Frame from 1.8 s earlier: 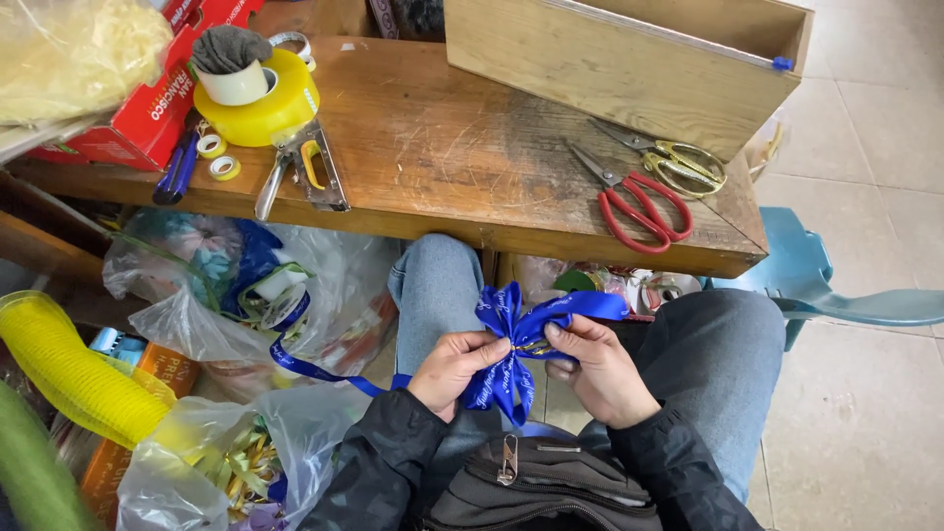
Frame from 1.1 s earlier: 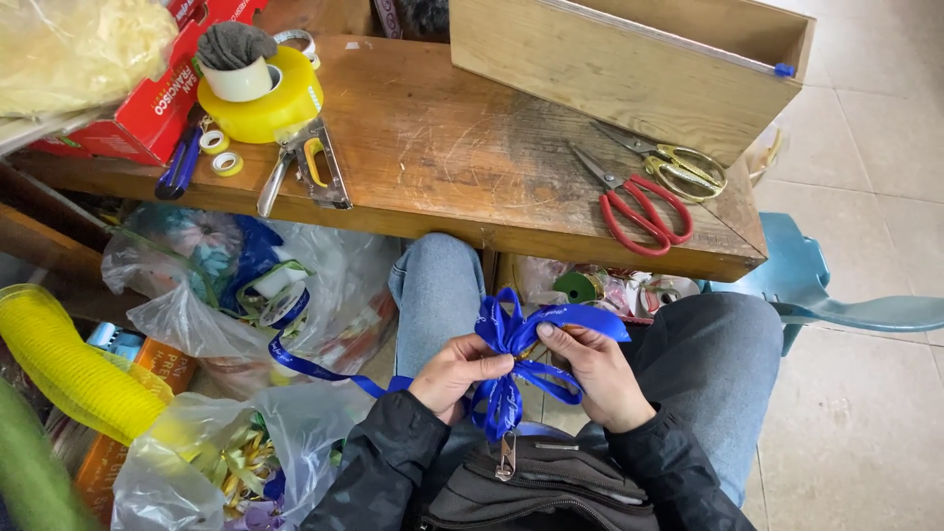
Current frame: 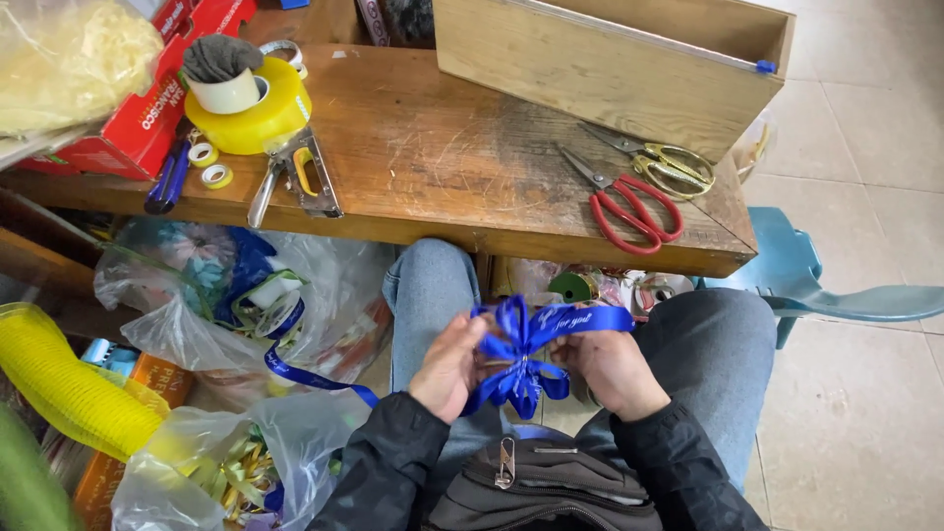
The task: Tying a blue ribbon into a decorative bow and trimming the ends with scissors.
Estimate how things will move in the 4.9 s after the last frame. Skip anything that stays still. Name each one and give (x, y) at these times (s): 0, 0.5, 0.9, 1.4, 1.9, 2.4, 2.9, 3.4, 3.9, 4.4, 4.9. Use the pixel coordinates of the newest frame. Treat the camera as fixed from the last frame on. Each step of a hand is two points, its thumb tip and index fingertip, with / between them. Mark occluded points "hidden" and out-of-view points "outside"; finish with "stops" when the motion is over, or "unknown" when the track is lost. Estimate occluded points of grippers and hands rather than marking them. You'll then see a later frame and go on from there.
blue ribbon bow: (519, 358) (523, 361) (520, 350) (526, 290) (485, 263) (503, 297) (491, 242) (524, 161) (475, 173) stops
gold-handled scissors: (653, 159) (653, 159) (653, 159) (653, 159) (653, 159) (653, 159) (653, 159) (653, 159) (653, 159) (645, 158) (720, 236)
long blue printed ribbon: (325, 383) (325, 383) (325, 383) (325, 383) (325, 383) (325, 383) (325, 383) (422, 314) (464, 257) (399, 297) (327, 329)
left hand: (490, 330)/(492, 317) (519, 354)/(510, 332) (508, 346)/(500, 326) (470, 348)/(464, 303) (488, 264)/(480, 265) (510, 303)/(499, 304) (475, 264)/(473, 256) (444, 311)/(443, 295) (486, 278)/(467, 264) (480, 271)/(468, 246) (484, 242)/(475, 233)
right hand: (561, 331)/(562, 331) (562, 321)/(561, 336) (562, 322)/(561, 334) (574, 255)/(575, 259) (542, 217)/(534, 210) (507, 241)/(508, 237) (510, 230)/(515, 191) (548, 139)/(543, 108) (638, 183)/(638, 180) (676, 185)/(676, 163) (710, 286)/(694, 258)

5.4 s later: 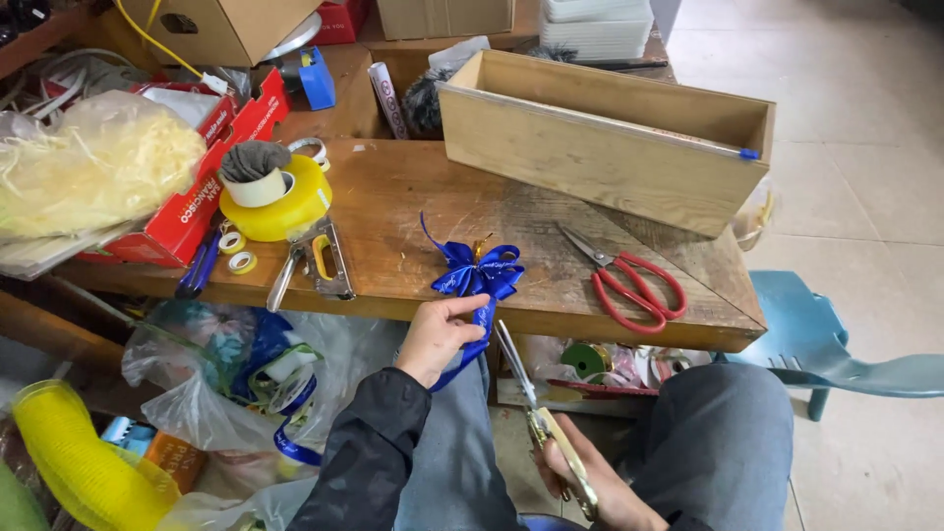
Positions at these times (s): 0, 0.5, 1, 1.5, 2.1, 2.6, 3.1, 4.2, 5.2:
blue ribbon bow: (478, 270) (475, 272) (478, 272) (479, 273) (506, 248) (474, 313) (494, 336) (489, 321) (491, 324)
gold-handled scissors: (543, 425) (529, 413) (536, 411) (540, 407) (599, 374) (571, 423) (546, 434) (569, 441) (523, 426)
long blue printed ribbon: (454, 369) (474, 376) (492, 360) (492, 356) (474, 345) (468, 400) (456, 418) (468, 399) (407, 419)
left hand: (483, 332)/(488, 297) (494, 347)/(492, 305) (500, 343)/(496, 308) (486, 359)/(498, 350) (521, 274)/(528, 229) (497, 357)/(491, 288) (493, 376)/(491, 303) (486, 360)/(474, 289) (483, 354)/(472, 298)
right hand: (546, 437)/(535, 442) (528, 420)/(524, 435) (540, 415)/(527, 435) (546, 414)/(533, 431) (606, 388)/(583, 377) (584, 445)/(555, 424) (558, 452)/(543, 447) (593, 449)/(545, 450) (537, 425)/(505, 460)

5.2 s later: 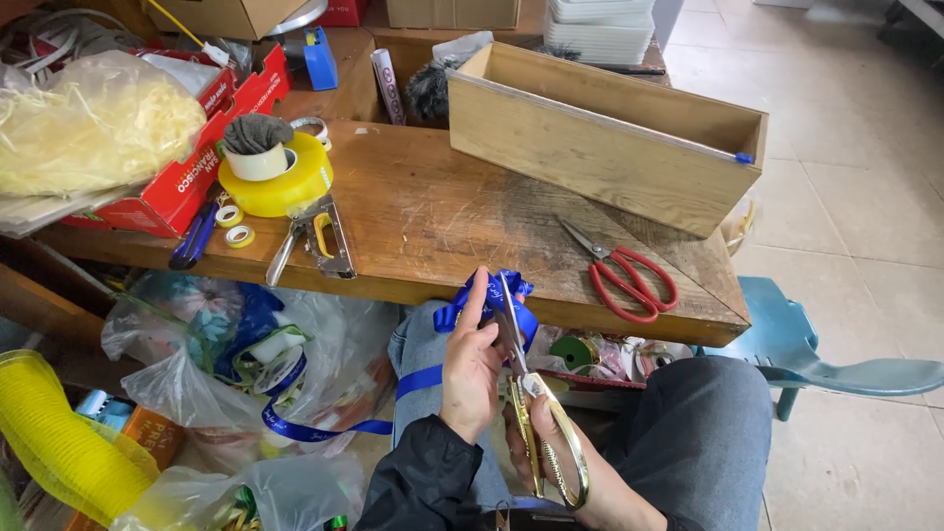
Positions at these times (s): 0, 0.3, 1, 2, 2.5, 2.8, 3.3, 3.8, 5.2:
blue ribbon bow: (499, 298) (499, 297) (501, 299) (498, 320) (495, 312) (501, 315) (506, 320) (507, 325) (494, 297)
gold-handled scissors: (529, 391) (530, 392) (533, 394) (570, 416) (567, 418) (563, 414) (563, 409) stops
long blue printed ribbon: (419, 381) (418, 381) (418, 380) (474, 404) (473, 406) (473, 406) (470, 410) (470, 410) (406, 409)
left hand: (491, 325)/(481, 273) (491, 324)/(479, 272) (489, 326)/(481, 273) (502, 364)/(501, 290) (503, 363)/(495, 285) (505, 364)/(494, 284) (503, 366)/(499, 292) (509, 371)/(501, 295) (502, 356)/(485, 277)
right hand: (540, 393)/(506, 428) (540, 393)/(516, 428) (535, 395)/(517, 431) (577, 428)/(556, 448) (574, 429)/(553, 450) (574, 424)/(550, 446) (572, 421)/(550, 443) (567, 419)/(558, 443) (599, 404)/(541, 460)

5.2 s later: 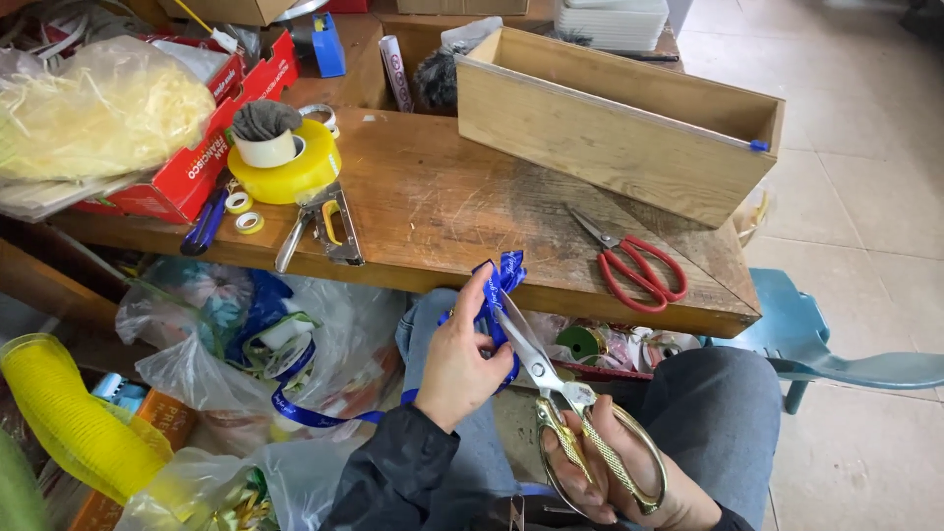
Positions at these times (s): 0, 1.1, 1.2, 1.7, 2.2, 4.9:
blue ribbon bow: (499, 288) (480, 296) (479, 297) (483, 295) (212, 349) hidden
gold-handled scissors: (562, 398) (554, 392) (553, 392) (561, 398) (599, 395) (542, 241)
long blue printed ribbon: (410, 398) (421, 398) (420, 399) (417, 398) (293, 447) hidden
left hand: (506, 347)/(490, 267) (516, 349)/(487, 280) (517, 350)/(487, 279) (513, 344)/(474, 275) (248, 390)/(170, 332) unknown
right hand: (603, 396)/(544, 450) (586, 395)/(535, 444) (586, 396)/(535, 442) (595, 398)/(537, 443) (625, 392)/(583, 428) unknown

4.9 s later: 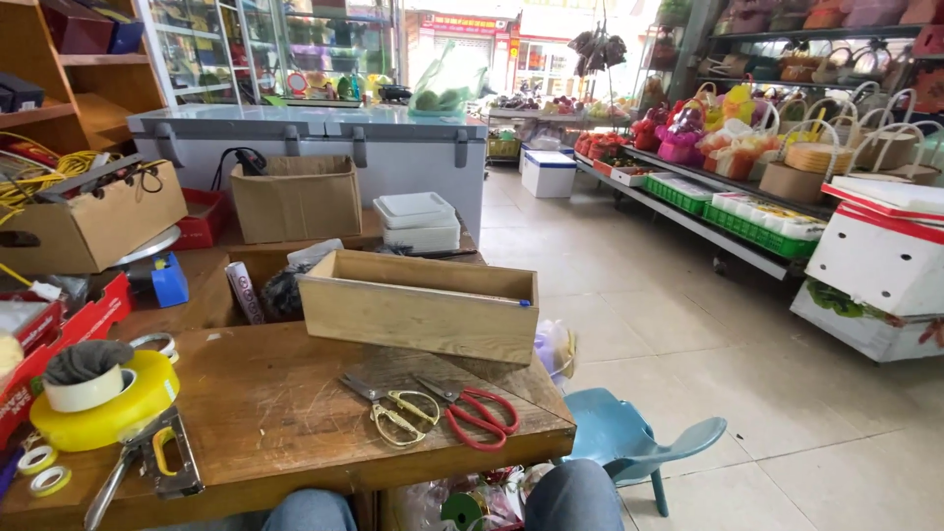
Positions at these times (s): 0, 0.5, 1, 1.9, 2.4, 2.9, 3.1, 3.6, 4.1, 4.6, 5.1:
long blue printed ribbon: hidden hidden (437, 472) (391, 522) (382, 515) (396, 528) (404, 530) outside outside outside outside

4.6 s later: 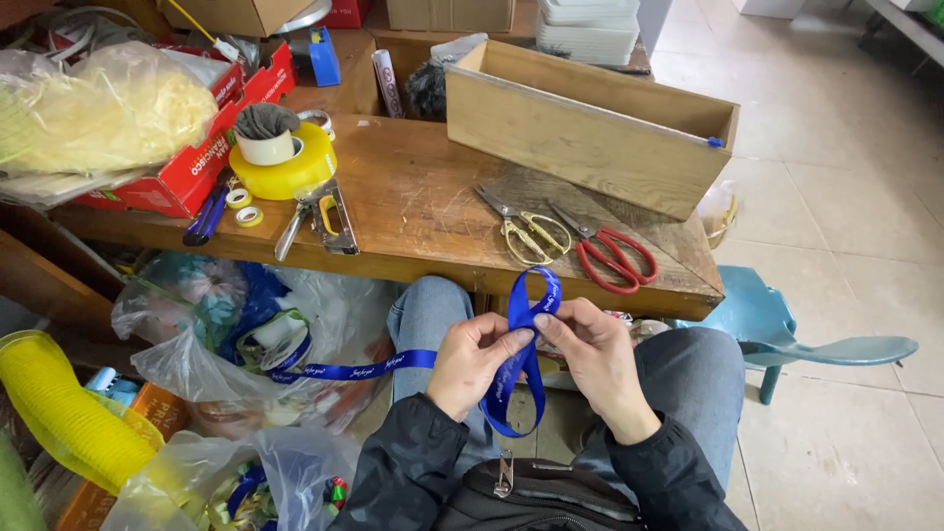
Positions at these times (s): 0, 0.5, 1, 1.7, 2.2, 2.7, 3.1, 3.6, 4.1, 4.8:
long blue printed ribbon: (522, 336) (513, 328) (532, 340) (530, 346) (527, 346) (528, 347) (531, 346) (533, 352) (536, 358) (557, 334)
left hand: (536, 333)/(524, 346) (512, 328)/(511, 327) (526, 341)/(527, 337) (522, 351)/(533, 343) (525, 357)/(531, 326) (523, 359)/(535, 325) (524, 360)/(536, 324) (530, 364)/(538, 326) (533, 374)/(545, 333) (536, 394)/(531, 339)
right hand: (537, 317)/(536, 322) (526, 369)/(522, 350) (541, 335)/(536, 333) (535, 342)/(538, 348) (538, 345)/(539, 348) (535, 348)/(537, 344) (537, 342)/(541, 348) (533, 351)/(540, 349) (533, 357)/(528, 337) (569, 315)/(569, 315)

